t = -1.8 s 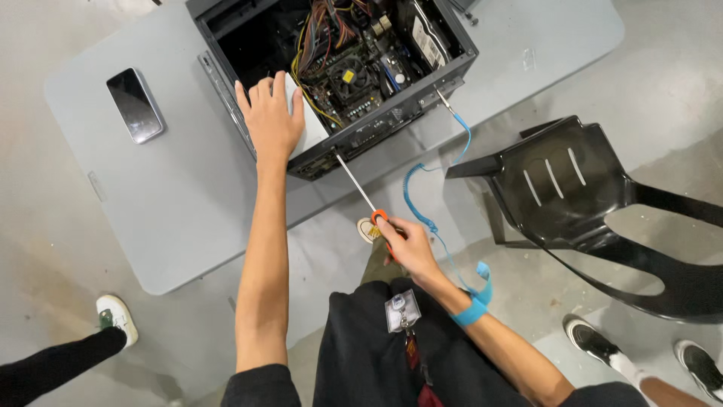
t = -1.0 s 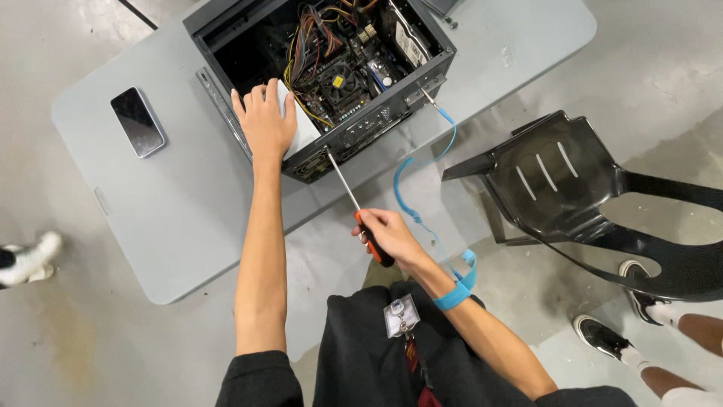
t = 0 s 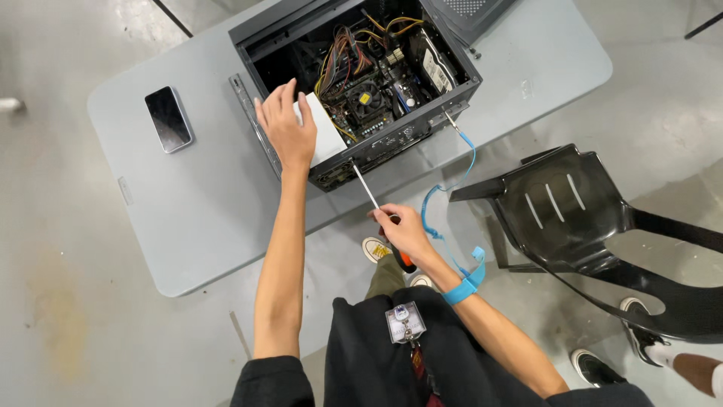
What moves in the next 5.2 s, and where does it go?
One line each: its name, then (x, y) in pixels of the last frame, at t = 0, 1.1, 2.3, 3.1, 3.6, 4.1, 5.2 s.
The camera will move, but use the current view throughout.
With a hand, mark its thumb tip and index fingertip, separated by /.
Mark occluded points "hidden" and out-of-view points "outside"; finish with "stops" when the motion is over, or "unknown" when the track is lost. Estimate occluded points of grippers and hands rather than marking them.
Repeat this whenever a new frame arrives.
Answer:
left hand: (301, 96)/(293, 81) (377, 180)/(381, 187) (362, 173)/(380, 173) (369, 170)/(372, 171) (363, 171)/(369, 168) (358, 166)/(370, 162) (351, 162)/(356, 163)
right hand: (375, 210)/(372, 217) (387, 249)/(399, 249) (383, 242)/(376, 243) (375, 249)/(382, 238) (382, 237)/(389, 224) (389, 227)/(379, 232) (390, 225)/(387, 222)

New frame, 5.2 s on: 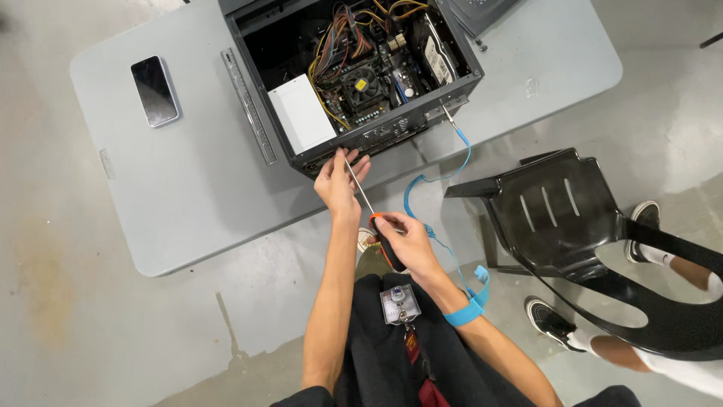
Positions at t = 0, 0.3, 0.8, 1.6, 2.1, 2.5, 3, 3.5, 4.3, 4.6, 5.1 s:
orange and black screwdriver: (374, 211) (376, 209) (374, 210) (377, 217) (414, 231) (417, 224) (407, 213) (410, 216) (375, 225) (346, 223) (348, 222)
small screw: hidden hidden hidden hidden hidden hidden (253, 165) (255, 150) stops
left hand: (340, 151)/(346, 151) (347, 149)/(345, 153) (326, 158)/(348, 153) (340, 155)/(345, 159) (272, 179)/(270, 182) (256, 162)/(251, 165) (262, 155)/(254, 155) (241, 157)/(248, 160) (293, 100)/(266, 107) stops
right hand: (375, 219)/(373, 216) (368, 226)/(384, 207) (368, 225)/(378, 215) (372, 231)/(382, 218) (413, 247)/(419, 233) (412, 235)/(420, 226) (402, 223)/(411, 216) (407, 226)/(413, 220) (385, 240)/(372, 231) (361, 243)/(349, 237) (362, 241)/(351, 230)

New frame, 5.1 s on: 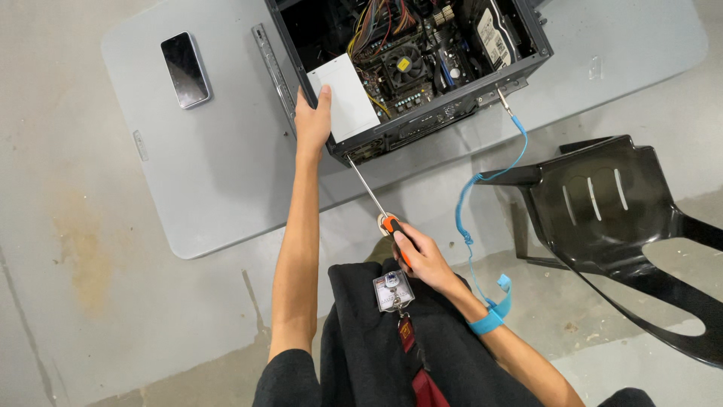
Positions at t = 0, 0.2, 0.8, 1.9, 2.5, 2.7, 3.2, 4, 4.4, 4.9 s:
orange and black screwdriver: (384, 214) (384, 214) (380, 215) (380, 219) (378, 219) (386, 217) (386, 214) (358, 210) stops
left hand: (325, 82)/(302, 84) (325, 82)/(303, 82) (323, 86)/(314, 77) (323, 86)/(302, 85) (325, 85)/(302, 84) (324, 88)/(301, 86) (364, 172)/(368, 174) (347, 165)/(357, 163) (356, 169)/(352, 167) (355, 171)/(354, 172)
right hand: (399, 234)/(387, 222) (397, 236)/(386, 228) (386, 231)/(375, 234) (381, 228)/(374, 235) (369, 232)/(380, 224) (384, 227)/(391, 221) (381, 227)/(392, 213) (355, 240)/(359, 226) (342, 254)/(354, 246) (353, 250)/(362, 241)

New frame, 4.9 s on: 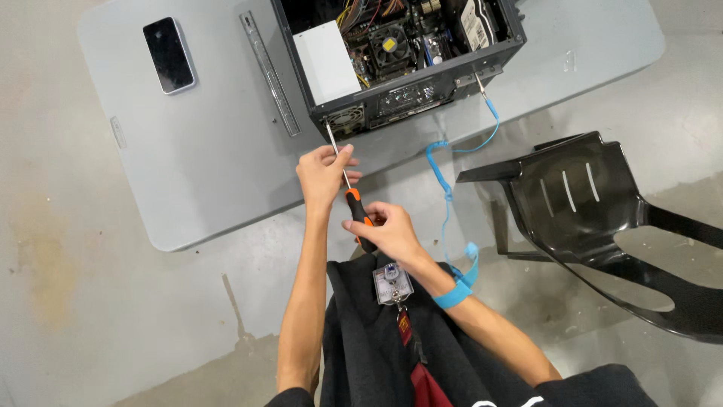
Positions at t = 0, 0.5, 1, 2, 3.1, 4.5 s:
left hand: (348, 147)/(346, 151) (351, 143)/(345, 148) (357, 140)/(349, 149) (341, 138)/(354, 138) (333, 139)/(345, 134) (327, 118)/(331, 121)
right hand: (346, 227)/(355, 220) (350, 220)/(357, 209) (356, 215)/(364, 199) (368, 211)/(357, 217) (360, 213)/(351, 203) (364, 218)/(372, 199)

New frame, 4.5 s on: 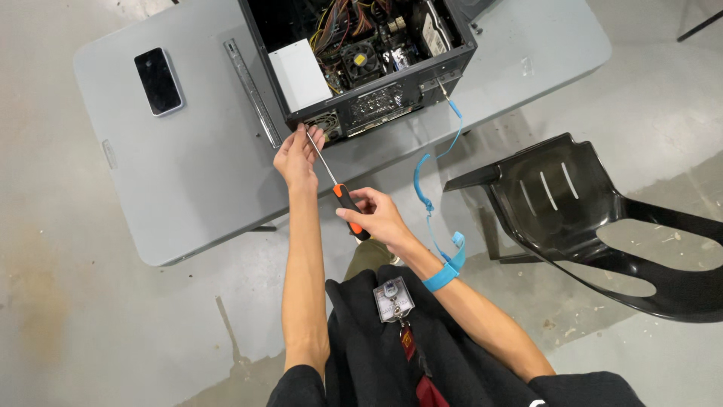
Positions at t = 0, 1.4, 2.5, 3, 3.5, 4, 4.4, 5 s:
orange and black screwdriver: (337, 184) (385, 191) (350, 198) (355, 199) (355, 199) (358, 196) (349, 203) (354, 205)
left hand: (302, 125)/(306, 129) (267, 148)/(261, 151) (270, 78)/(282, 100) (288, 97)/(296, 120) (287, 101)/(287, 132) (288, 105)/(292, 127) (289, 108)/(292, 122) (290, 108)/(293, 120)
right hand: (339, 215)/(347, 198) (393, 213)/(399, 201) (359, 219)/(360, 210) (366, 218)/(367, 209) (369, 214)/(368, 204) (371, 212)/(370, 201) (358, 222)/(361, 210) (361, 227)/(364, 213)

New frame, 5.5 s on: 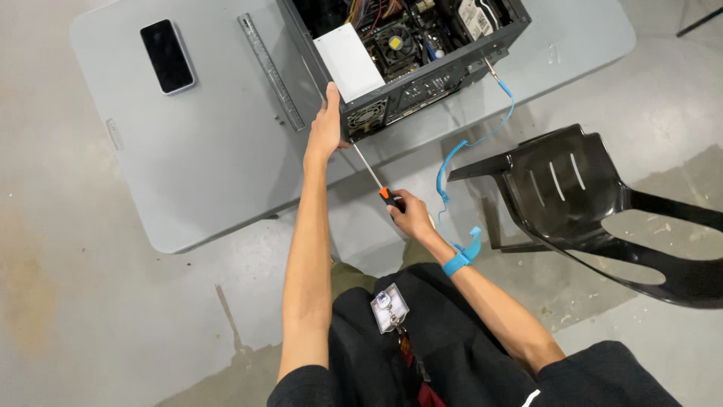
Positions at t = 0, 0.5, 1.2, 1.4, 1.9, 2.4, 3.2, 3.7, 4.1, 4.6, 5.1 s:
orange and black screwdriver: (381, 187) (384, 184) (371, 192) (372, 193) (375, 192) (373, 196) (376, 194) (373, 196) (372, 196) (374, 201) (376, 200)
left hand: (334, 82)/(326, 98) (331, 84)/(326, 100) (340, 81)/(331, 97) (339, 82)/(330, 99) (337, 85)/(329, 103) (336, 93)/(329, 108) (300, 107)/(326, 114) (360, 163)/(367, 165) (366, 163)/(368, 165) (367, 164)/(369, 166) (369, 157)/(362, 163)
right hand: (388, 208)/(390, 194) (394, 202)/(395, 191) (370, 212)/(374, 207) (372, 212)/(376, 208) (377, 212)/(387, 209) (372, 214)/(384, 212) (370, 203)/(381, 202) (371, 202)/(374, 194) (370, 221)/(379, 220) (374, 236)/(386, 228) (381, 236)/(390, 230)

